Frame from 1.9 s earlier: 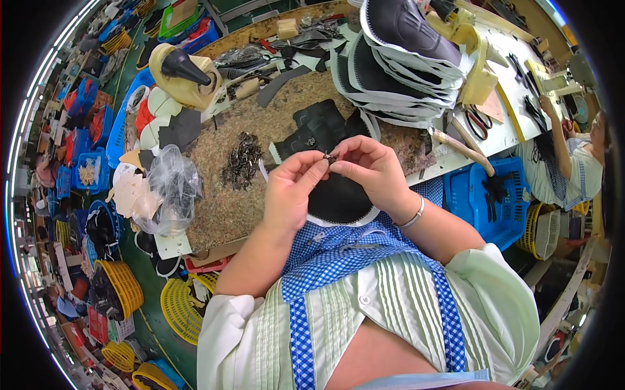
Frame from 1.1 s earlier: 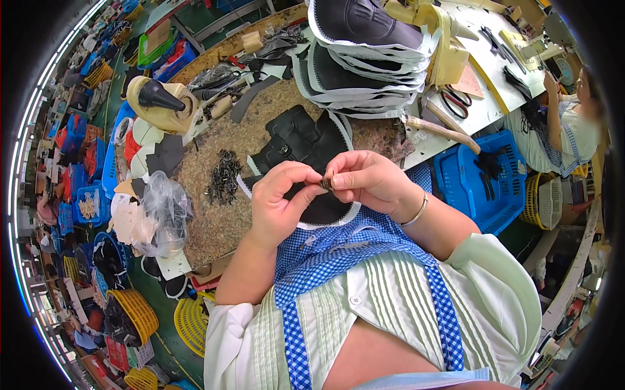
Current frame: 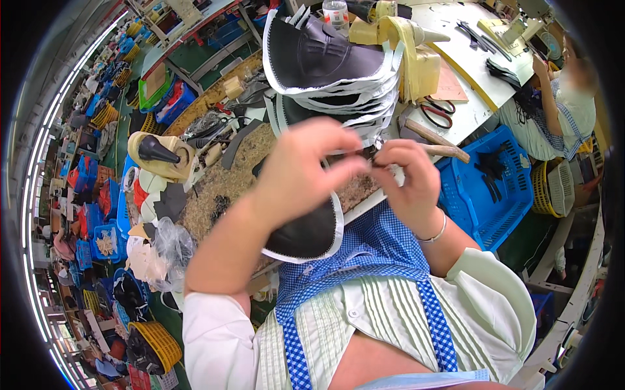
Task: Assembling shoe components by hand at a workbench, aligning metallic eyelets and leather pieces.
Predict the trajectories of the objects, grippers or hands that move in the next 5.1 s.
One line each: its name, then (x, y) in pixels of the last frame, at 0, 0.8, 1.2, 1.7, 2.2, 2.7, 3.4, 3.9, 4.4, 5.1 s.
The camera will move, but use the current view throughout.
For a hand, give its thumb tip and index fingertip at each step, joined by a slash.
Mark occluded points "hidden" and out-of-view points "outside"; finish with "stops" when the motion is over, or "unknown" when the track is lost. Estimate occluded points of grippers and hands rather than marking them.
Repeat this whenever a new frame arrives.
black leather shoe upper with white trim: (322, 57) (307, 69) (316, 228) (314, 230) (326, 231) (325, 230) (323, 240) (323, 230) (331, 228) (317, 248)
small metal shoe ornament: (371, 158) (376, 233) (305, 213) (302, 210) (308, 215) (306, 222) (306, 225) hidden hidden (302, 237)
left hand: (356, 161)/(356, 141) (256, 72)/(248, 34) (289, 212)/(291, 196) (292, 213)/(298, 197) (306, 221)/(298, 207) (305, 231)/(296, 217) (303, 227)/(294, 212) (304, 229)/(297, 217) (313, 249)/(319, 228) (293, 241)/(284, 214)
right hand: (373, 170)/(383, 155) (376, 221)/(371, 210) (316, 221)/(310, 210) (312, 214)/(307, 206) (319, 215)/(311, 210) (314, 225)/(319, 206) (319, 228)/(314, 218) (319, 225)/(319, 215) (332, 231)/(326, 223) (314, 247)/(317, 233)

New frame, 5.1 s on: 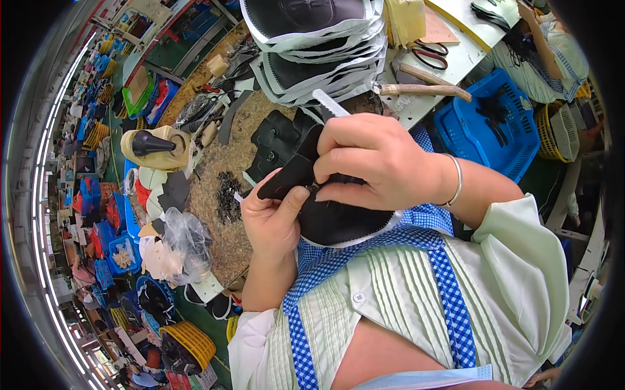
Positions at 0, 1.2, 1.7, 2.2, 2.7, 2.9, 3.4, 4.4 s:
black leather shoe upper with white trim: (332, 200) (335, 202) (343, 204) (348, 201) (339, 210) stops
small metal shoe ornament: (313, 186) (313, 183) (322, 197) (317, 199) (312, 202) (313, 199) (312, 209) hidden
left hand: (305, 195)/(291, 167) (309, 192)/(293, 167) (321, 202)/(303, 179) (330, 215)/(320, 195) (301, 209)/(292, 171) (303, 207)/(292, 168) (305, 219)/(283, 186) (323, 207)/(299, 184)
right hand: (329, 195)/(330, 176) (329, 181)/(320, 147) (338, 198)/(330, 185) (345, 212)/(345, 199) (339, 198)/(318, 172) (333, 195)/(315, 166) (331, 202)/(313, 177) (338, 206)/(342, 191)

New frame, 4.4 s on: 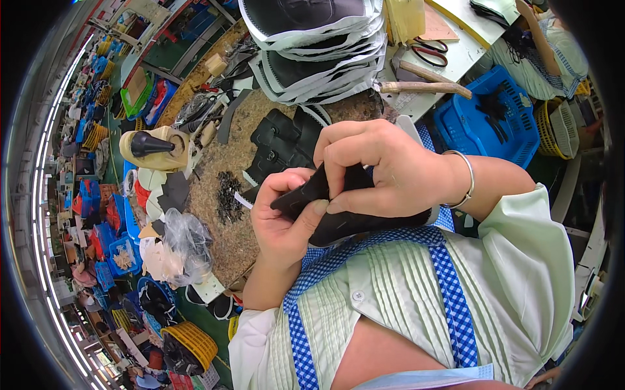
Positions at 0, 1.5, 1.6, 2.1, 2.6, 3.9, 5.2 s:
black leather shoe upper with white trim: (342, 210) (339, 192) (341, 199) (329, 201) (349, 231) (300, 171) (300, 161)
small metal shoe ornament: hidden (318, 191) hidden hidden hidden (271, 147) (271, 147)
left hand: (325, 206)/(301, 183) (316, 198)/(293, 185) (322, 207)/(302, 194) (338, 235)/(335, 219) (344, 234)/(336, 214) (218, 172)/(216, 172) (327, 200)/(321, 182)
right hand: (341, 205)/(344, 189) (339, 196)/(332, 167) (346, 194)/(347, 179) (363, 210)/(366, 203) (382, 209)/(373, 219) (323, 207)/(292, 180) (340, 188)/(333, 179)

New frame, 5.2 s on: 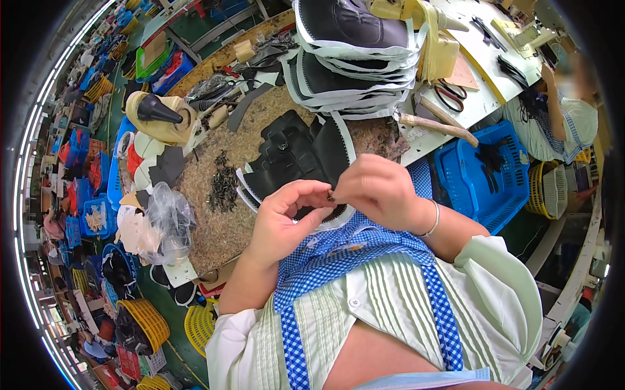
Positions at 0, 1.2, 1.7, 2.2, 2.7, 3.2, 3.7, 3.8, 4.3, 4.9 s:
black leather shoe upper with white trim: (352, 23) (352, 23) (357, 21) (337, 8) (289, 183) (336, 193) (332, 174) (334, 179) (346, 183) (350, 185)
small metal shoe ornament: (331, 196) (409, 120) (377, 159) (393, 145) (356, 223) (330, 141) (330, 127) (334, 135) (344, 147) (338, 169)
left hand: (330, 211)/(329, 192) (374, 50)/(372, 46) (348, 20)/outside outside (240, 176)/(226, 149) (293, 146)/(289, 147) (299, 134)/(288, 127) (302, 139)/(291, 131) (318, 152)/(306, 148) (326, 183)/(311, 151)
right hand: (346, 203)/(342, 192) (412, 133)/(421, 116) (386, 161)/(385, 154) (396, 161)/(396, 142) (360, 228)/(353, 212) (337, 148)/(332, 136) (337, 134)/(331, 120) (341, 141)/(335, 126) (351, 154)/(351, 144) (351, 172)/(353, 154)

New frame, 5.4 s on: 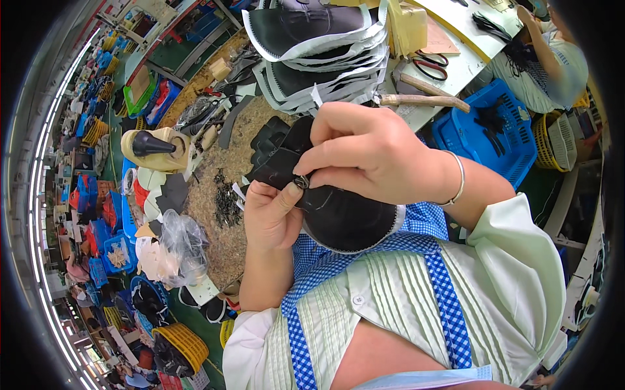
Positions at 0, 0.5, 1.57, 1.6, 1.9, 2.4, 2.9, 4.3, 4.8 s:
black leather shoe upper with white trim: (330, 195) (326, 195) (322, 191) (322, 191) (326, 197) (327, 193) (333, 202) (361, 236) (329, 216)
left hand: (297, 191)/(291, 160) (292, 192)/(281, 162) (296, 194)/(278, 165) (296, 195)/(279, 165) (300, 197)/(286, 165) (300, 189)/(287, 160) (316, 200)/(300, 182) (351, 253)/(345, 227) (312, 217)/(304, 203)
right hand: (324, 183)/(313, 164) (321, 183)/(307, 161) (309, 189)/(313, 164) (309, 188)/(315, 164) (312, 185)/(317, 127) (327, 178)/(317, 136) (338, 194)/(341, 174) (373, 242)/(373, 233) (335, 205)/(333, 201)

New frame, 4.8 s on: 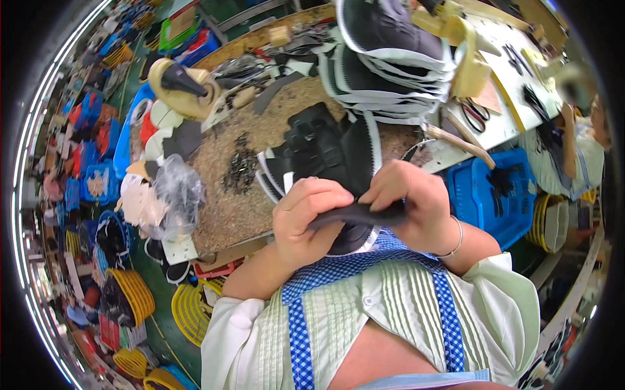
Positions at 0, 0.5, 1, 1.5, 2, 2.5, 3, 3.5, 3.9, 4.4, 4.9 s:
black leather shoe upper with white trim: (356, 216) (323, 167) (328, 167) (326, 160) stops
black leather shoe upper with white trim: (393, 29) (393, 29) (393, 29) (393, 29) (393, 29) (393, 29) (393, 29) (389, 39) (410, 94) (362, 160) (375, 181)
small metal shoe ornament: hidden hidden hidden (352, 144) (369, 174) (356, 173) (377, 167) (415, 153) (433, 193) (381, 136) (378, 144)
left hand: (346, 212)/(348, 197) (248, 130)/(242, 127) (237, 113)/(239, 115) (348, 151)/(344, 141) (361, 183)/(359, 168) (345, 178)/(350, 173) (371, 176)/(376, 169) (386, 21)/(366, 2) (396, 71)/(398, 36) (332, 123)/(332, 115) (348, 139)/(348, 130)
right hand: (375, 208)/(379, 204) (321, 210)/(308, 170) (325, 183)/(317, 150) (361, 141)/(357, 136) (378, 175)/(376, 168) (366, 184)/(369, 174) (380, 183)/(388, 174) (419, 162)/(426, 149) (440, 204)/(447, 191) (388, 141)/(383, 128) (383, 152)/(385, 141)

